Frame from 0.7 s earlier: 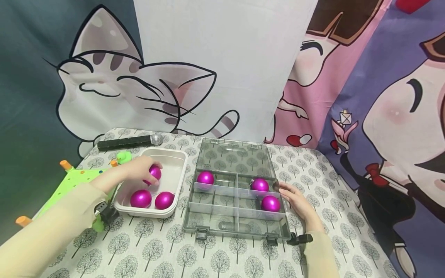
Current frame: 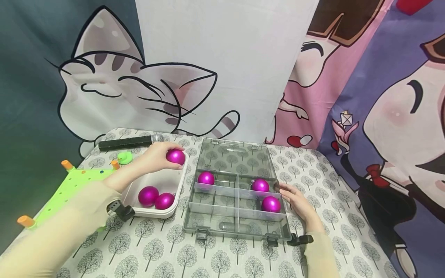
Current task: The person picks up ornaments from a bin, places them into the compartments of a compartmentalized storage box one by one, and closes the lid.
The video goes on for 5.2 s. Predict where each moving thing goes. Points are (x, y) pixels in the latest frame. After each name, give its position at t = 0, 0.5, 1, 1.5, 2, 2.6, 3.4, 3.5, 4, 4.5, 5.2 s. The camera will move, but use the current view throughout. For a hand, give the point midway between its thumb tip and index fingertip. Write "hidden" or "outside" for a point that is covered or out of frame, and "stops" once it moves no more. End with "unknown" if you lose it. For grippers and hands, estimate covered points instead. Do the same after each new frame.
magenta ball ornament: (176, 158) (205, 160) (231, 171) (247, 184) (251, 192) (252, 197) (251, 199) (251, 199) (248, 201) stops
left hand: (182, 158) (212, 161) (239, 174) (255, 187) (258, 196) (259, 202) (258, 204) (258, 203) (257, 202) (252, 200) (214, 179)

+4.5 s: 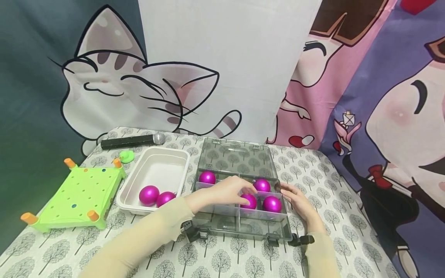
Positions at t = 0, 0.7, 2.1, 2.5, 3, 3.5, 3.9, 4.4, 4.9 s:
magenta ball ornament: (166, 198) (166, 198) (166, 198) (166, 198) (167, 199) (167, 199) (167, 199) (167, 194) (170, 183)
left hand: (253, 200) (215, 179) (169, 188) (168, 197) (168, 200) (167, 203) (167, 203) (168, 196) (170, 183)

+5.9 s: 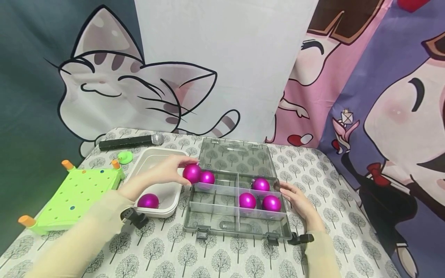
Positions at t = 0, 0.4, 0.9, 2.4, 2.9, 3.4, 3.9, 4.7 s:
magenta ball ornament: (192, 174) (206, 180) (219, 189) (228, 195) (228, 195) (228, 199) stops
left hand: (194, 173) (208, 180) (222, 190) (231, 197) (231, 197) (231, 197) (226, 193) (199, 179)

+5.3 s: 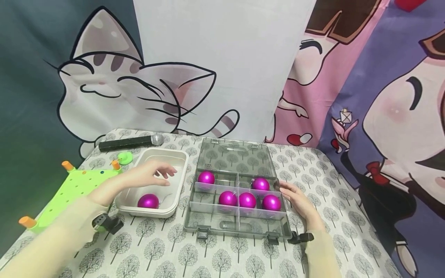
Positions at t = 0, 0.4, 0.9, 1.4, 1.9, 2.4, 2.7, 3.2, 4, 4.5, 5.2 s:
magenta ball ornament: (148, 202) (148, 202) (148, 202) (150, 201) (153, 197) (154, 191) (159, 181) (173, 173) (196, 185) (201, 190) (202, 192)
left hand: (171, 179) (162, 187) (158, 200) (154, 209) (156, 206) (160, 196) (165, 185) (179, 174) (203, 188) (207, 194) (208, 196)

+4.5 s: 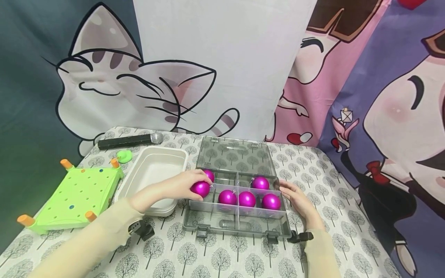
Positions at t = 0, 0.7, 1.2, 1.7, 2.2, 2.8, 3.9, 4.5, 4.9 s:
left hand: (206, 193) (208, 195) (208, 196) (208, 196) (207, 196) (208, 190) (206, 140) (198, 134) (197, 136)

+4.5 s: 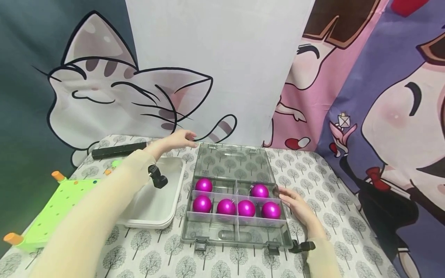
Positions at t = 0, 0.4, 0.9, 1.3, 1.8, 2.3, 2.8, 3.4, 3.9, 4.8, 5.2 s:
translucent gray storage box lid: (234, 163) (234, 163) (234, 163) (234, 163) (234, 163) (234, 163) (234, 163) (234, 163) (234, 163) (239, 159) (238, 172)
left hand: (195, 140) (194, 142) (200, 151) (199, 157) (196, 163) (196, 162) (198, 155) (197, 147) (196, 145) (192, 155) (189, 166)

